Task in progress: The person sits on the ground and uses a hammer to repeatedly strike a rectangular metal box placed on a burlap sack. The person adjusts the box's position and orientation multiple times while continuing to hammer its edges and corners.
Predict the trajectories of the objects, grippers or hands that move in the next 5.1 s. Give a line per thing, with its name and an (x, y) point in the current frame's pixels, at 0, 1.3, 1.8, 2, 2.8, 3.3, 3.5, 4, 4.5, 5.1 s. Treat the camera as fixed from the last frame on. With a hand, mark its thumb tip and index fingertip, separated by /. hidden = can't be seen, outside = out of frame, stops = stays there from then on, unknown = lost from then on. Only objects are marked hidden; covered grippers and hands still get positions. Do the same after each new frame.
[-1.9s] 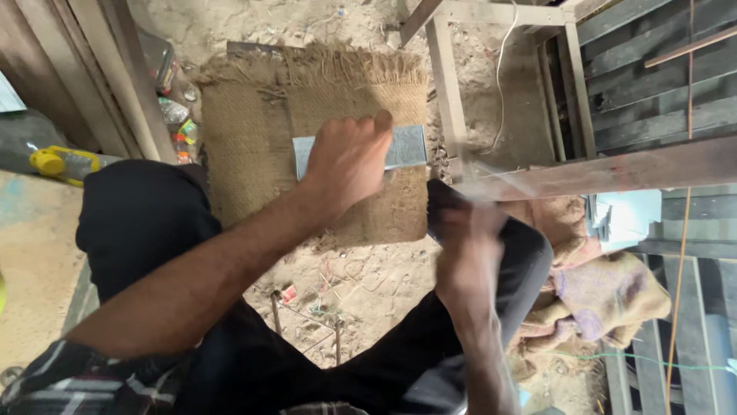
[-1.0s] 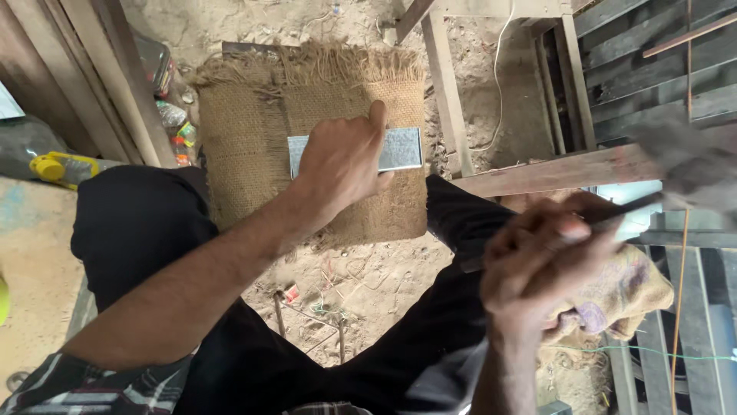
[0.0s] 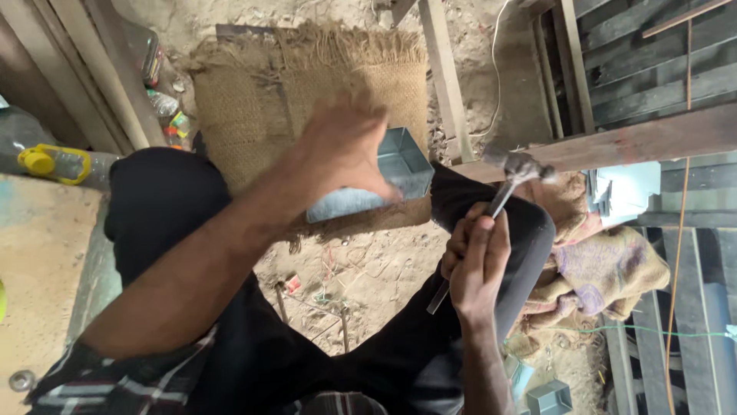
rectangular sheet-metal box: (374, 179) (386, 77) (394, 71) (397, 71) (401, 60) (397, 104) (345, 172) (349, 141) (353, 141) (344, 148)
ball-peen hammer: (496, 207) (565, 131) (559, 118) (690, 193) (534, 140) (437, 212) (434, 202) (496, 161) (494, 120) (484, 116)
left hand: (395, 191)/(384, 129) (399, 131)/(342, 36) (404, 130)/(351, 38) (403, 131)/(353, 33) (408, 124)/(353, 20) (413, 129)/(367, 43) (388, 158)/(360, 126) (372, 158)/(339, 93) (364, 163)/(341, 98) (367, 168)/(337, 94)
right hand: (488, 215)/(467, 218) (551, 170)/(532, 183) (553, 163)/(533, 162) (600, 175)/(592, 162) (497, 162)/(485, 165) (459, 206)/(423, 222) (440, 208)/(418, 223) (492, 186)/(474, 185) (500, 165)/(499, 159) (471, 152)/(470, 126)

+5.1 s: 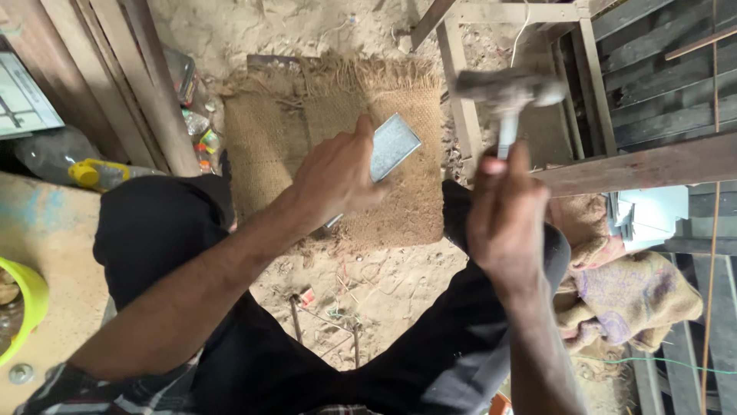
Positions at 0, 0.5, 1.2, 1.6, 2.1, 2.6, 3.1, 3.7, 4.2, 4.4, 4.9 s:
rectangular sheet-metal box: (367, 169) (369, 168) (363, 169) (367, 179) (386, 110) (372, 95) (374, 93) (375, 96) (378, 89) stops
ball-peen hammer: (506, 138) (437, 134) (428, 151) (491, 193) (505, 187) (497, 172) (463, 154) (454, 174) (461, 151) (437, 192) (469, 144)
left hand: (389, 189)/(361, 118) (380, 188)/(360, 121) (388, 185)/(360, 130) (404, 176)/(366, 136) (411, 139)/(366, 47) (401, 147)/(338, 68) (398, 145)/(335, 65) (403, 143)/(341, 66) (399, 141)/(334, 63) stops
right hand: (493, 174)/(491, 148) (459, 149)/(475, 129) (475, 161)/(463, 166) (493, 194)/(472, 211) (497, 199)/(477, 210) (500, 199)/(484, 214) (483, 180)/(480, 191) (451, 195)/(473, 181) (456, 189)/(465, 181) (449, 205)/(464, 205) (465, 188)/(489, 166)

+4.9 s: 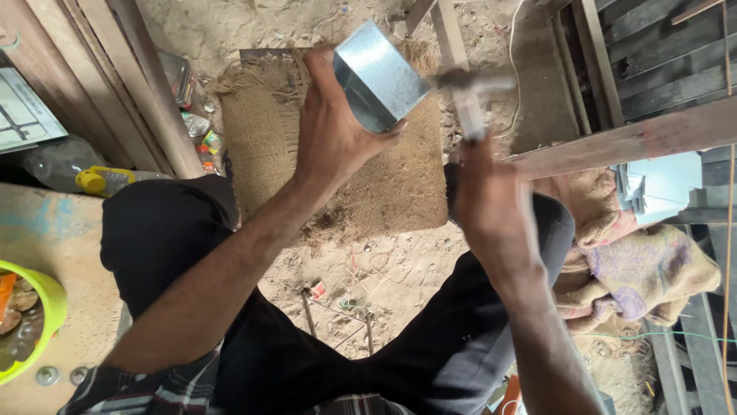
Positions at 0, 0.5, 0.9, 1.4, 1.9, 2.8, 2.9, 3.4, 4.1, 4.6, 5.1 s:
rectangular sheet-metal box: (379, 77) (376, 79) (375, 75) (376, 74) (375, 69) (397, 94) (382, 143) (370, 158) stops
ball-peen hammer: (473, 124) (648, 157) (523, 115) (458, 138) (462, 129) (554, 148) (533, 155) (475, 156) (530, 109) (450, 136) (474, 96)
left hand: (404, 130)/(335, 54) (400, 134)/(334, 52) (402, 132)/(335, 49) (406, 132)/(339, 45) (407, 129)/(341, 44) (422, 123)/(356, 37) (413, 131)/(366, 80) (403, 155)/(362, 111) (388, 172)/(355, 116) (391, 173)/(360, 117) (393, 178)/(360, 123)
right hand: (472, 168)/(494, 145) (577, 166)/(550, 153) (501, 153)/(498, 144) (454, 154)/(459, 145) (459, 153)/(462, 159) (527, 169)/(522, 150) (520, 174)/(538, 138) (491, 178)/(488, 139) (506, 137)/(495, 118) (473, 150)/(453, 127) (478, 125)/(472, 85)

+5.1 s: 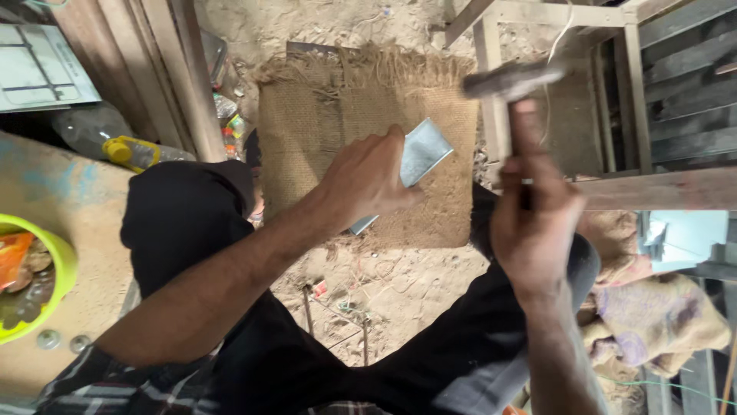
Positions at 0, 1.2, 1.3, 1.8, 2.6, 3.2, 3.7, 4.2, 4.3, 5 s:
rectangular sheet-metal box: (397, 172) (421, 115) (417, 95) (411, 81) (415, 81) stops
ball-peen hammer: (521, 129) (481, 215) (479, 215) (531, 181) (612, 168) (503, 154) (546, 152) (595, 164) (498, 154) (552, 157)
left hand: (417, 195)/(392, 134) (439, 143)/(420, 56) (433, 124)/(401, 43) (428, 138)/(377, 32) (429, 141)/(385, 47) (433, 140)/(389, 41) (431, 138)/(386, 40) (433, 140)/(387, 42) (432, 138)/(386, 39) (428, 135)/(380, 37)
right hand: (519, 159)/(522, 118) (480, 238)/(491, 205) (483, 233)/(487, 204) (522, 211)/(540, 177) (574, 200)/(614, 176) (514, 192)/(497, 175) (550, 187)/(557, 158) (551, 191)/(556, 181) (509, 188)/(493, 179) (537, 193)/(547, 170)

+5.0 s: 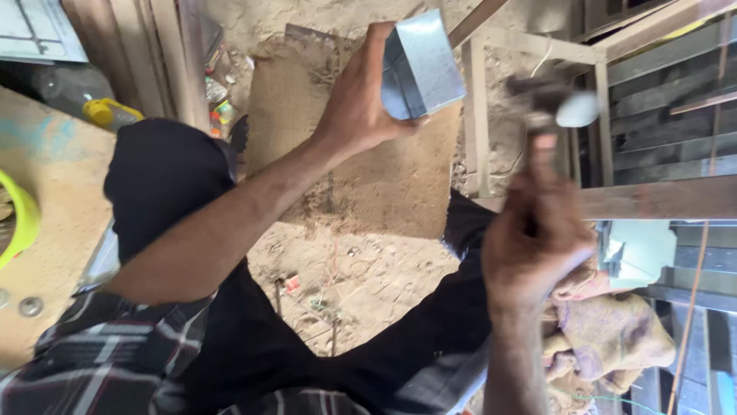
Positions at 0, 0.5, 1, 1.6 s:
right hand: (524, 178)/(535, 155) (527, 172)/(532, 144) (530, 173)/(533, 152) (528, 170)/(542, 140)

